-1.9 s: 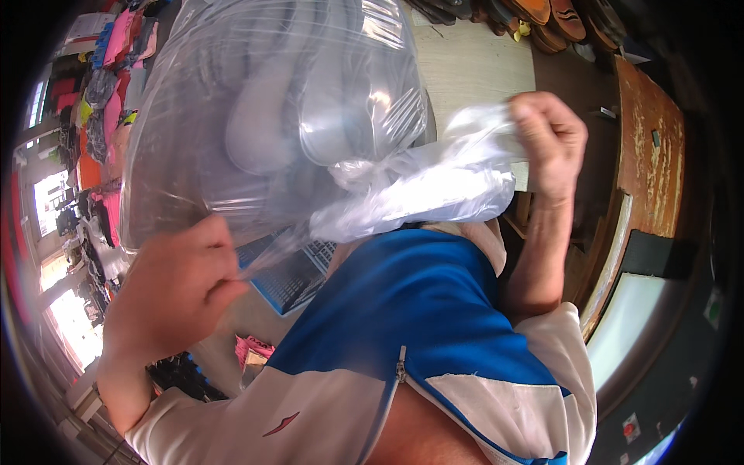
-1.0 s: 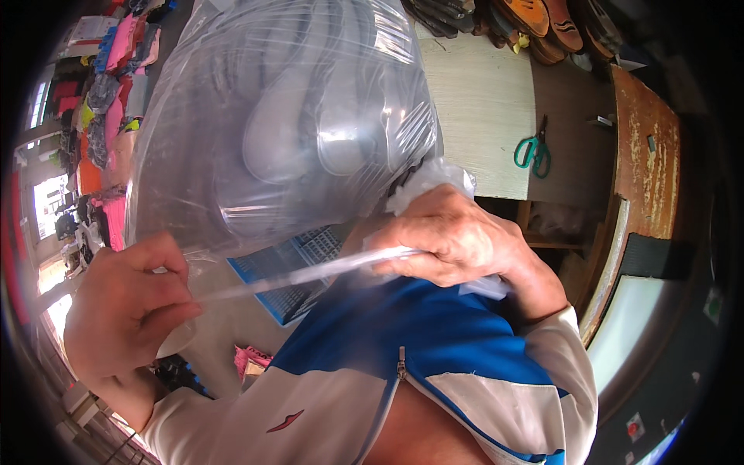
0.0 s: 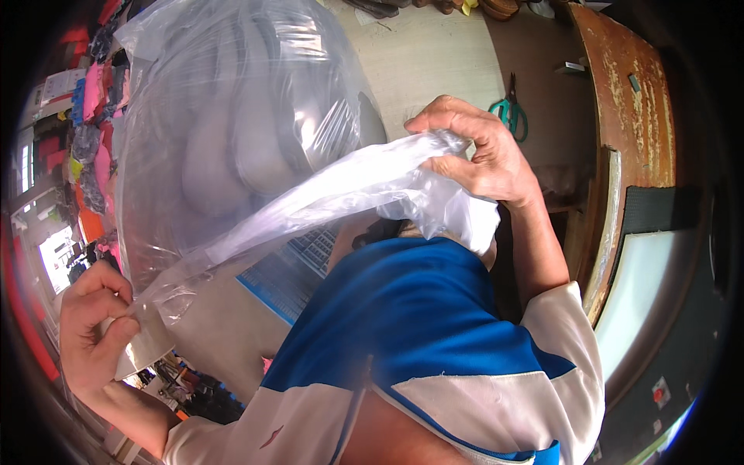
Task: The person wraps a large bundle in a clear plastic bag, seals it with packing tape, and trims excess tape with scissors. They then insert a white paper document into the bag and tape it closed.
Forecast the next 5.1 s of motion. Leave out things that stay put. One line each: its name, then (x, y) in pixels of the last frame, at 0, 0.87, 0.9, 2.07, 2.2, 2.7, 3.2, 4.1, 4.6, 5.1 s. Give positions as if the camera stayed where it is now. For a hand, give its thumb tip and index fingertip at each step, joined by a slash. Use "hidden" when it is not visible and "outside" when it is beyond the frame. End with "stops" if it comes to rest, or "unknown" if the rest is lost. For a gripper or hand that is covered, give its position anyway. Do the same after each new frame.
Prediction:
roll of clear packing tape: (142, 343) hidden hidden (77, 260) (86, 255) (112, 257) (154, 249) (277, 195) stops
crumpled clear plastic sheet: (384, 186) (430, 214) (426, 215) (465, 100) (462, 98) (460, 88) (369, 151) (349, 133) (334, 137) (318, 147)
left hand: (134, 330)/(126, 321) (251, 343)/(234, 343) (249, 345)/(233, 345) (37, 222)/(47, 235) (40, 214)/(51, 233) (42, 238)/(56, 259) (75, 235)/(102, 251) (212, 117)/(229, 158) (214, 124)/(234, 156) (209, 125)/(227, 155)
right hand: (424, 167)/(412, 135) (435, 180)/(435, 171) (440, 177)/(440, 168) (524, 113)/(525, 116) (509, 97)/(515, 103) (554, 92)/(524, 76) (469, 101)/(438, 92) (388, 136)/(387, 136) (410, 149)/(410, 148) (358, 163)/(369, 96)

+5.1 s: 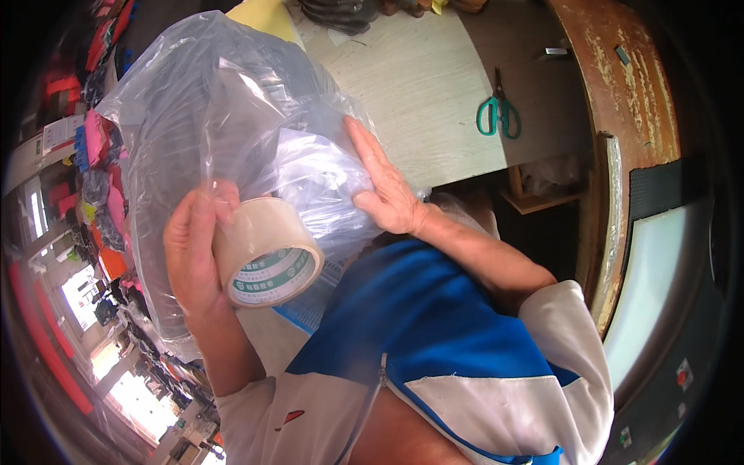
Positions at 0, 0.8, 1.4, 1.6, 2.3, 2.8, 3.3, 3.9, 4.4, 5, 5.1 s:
roll of clear packing tape: (267, 252) (259, 286) (231, 274) (218, 261) (289, 269) (361, 236) (384, 209) (378, 189) (398, 200) (397, 208) (392, 213)
green-handled scissors: (499, 109) (499, 109) (499, 109) (499, 109) (499, 109) (499, 109) (499, 99) (533, 187) (500, 199) (496, 183) (525, 158)
crumpled clear plastic sheet: (316, 174) (315, 176) (331, 173) (360, 194) (418, 115) stops
narrow scrap of clear plastic and tape: hidden hidden (347, 39) (354, 45) (423, 39) (474, 86) (485, 57) (469, 42) (488, 61) hidden hidden
left hand: (198, 196)/(219, 219) (247, 247)/(253, 253) (246, 262)/(212, 191) (234, 263)/(208, 208) (294, 244)/(310, 226) (378, 183)/(378, 201) (391, 155)/(390, 170) (388, 134)/(386, 149) (412, 148)/(406, 155) (409, 160)/(403, 166) (402, 166)/(395, 174)
right hand: (347, 197)/(348, 127) (282, 133)/(284, 67) (401, 104)/(385, 64) (399, 100)/(384, 72) (459, 104)/(446, 59) (511, 106)/(515, 101) (493, 110)/(506, 102) (568, 249)/(491, 154) (511, 273)/(456, 158) (485, 239)/(459, 151) (517, 191)/(482, 130)

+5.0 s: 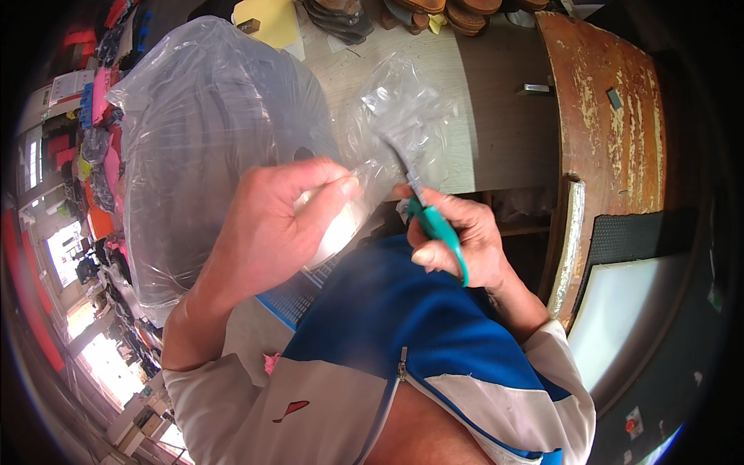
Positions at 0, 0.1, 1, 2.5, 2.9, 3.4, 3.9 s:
roll of clear packing tape: (330, 227) (327, 229) (288, 239) (186, 304) (230, 238) (322, 150) (329, 143)
green-handled scissors: (428, 215) (459, 196) (519, 130) stops
crumpled clear plastic sheet: (395, 122) (395, 122) (395, 122) (313, 207) (319, 244) (299, 210) (288, 171)
left hand: (344, 189)/(343, 191) (339, 192)/(338, 196) (278, 204)/(287, 214) (149, 290)/(171, 284) (176, 172)/(220, 158) (333, 88)/(344, 105) (346, 92)/(350, 107)
right hand: (409, 262)/(403, 180) (444, 225)/(429, 163) (515, 135)/(538, 125) (283, 221)/(284, 159) (275, 223)/(268, 176) (279, 268)/(244, 225) (358, 103)/(362, 85)

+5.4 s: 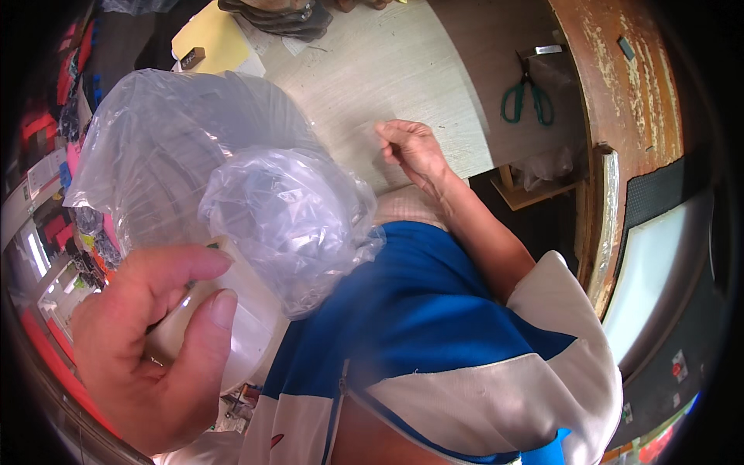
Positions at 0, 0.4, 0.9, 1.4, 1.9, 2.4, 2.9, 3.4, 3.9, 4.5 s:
roll of clear packing tape: (232, 320) (239, 301) (228, 299) (209, 307) (182, 329) (155, 324) (157, 314) (160, 305) (157, 317) (169, 302)
left hand: (208, 304)/(207, 263) (243, 282)/(237, 245) (231, 315)/(218, 265) (204, 327)/(189, 300) (171, 337)/(158, 338) (144, 305)/(139, 289) (146, 293)/(147, 288) (155, 291)/(149, 286) (169, 290)/(152, 282) (175, 291)/(154, 285)
right hand: (376, 125)/(377, 135) (348, 147)/(353, 159) (333, 165)/(333, 171) (336, 164)/(337, 167) (338, 157)/(339, 162) (347, 146)/(347, 155) (247, 244)/(213, 192) (231, 280)/(193, 249) (228, 279)/(196, 252) (521, 82)/(540, 73)

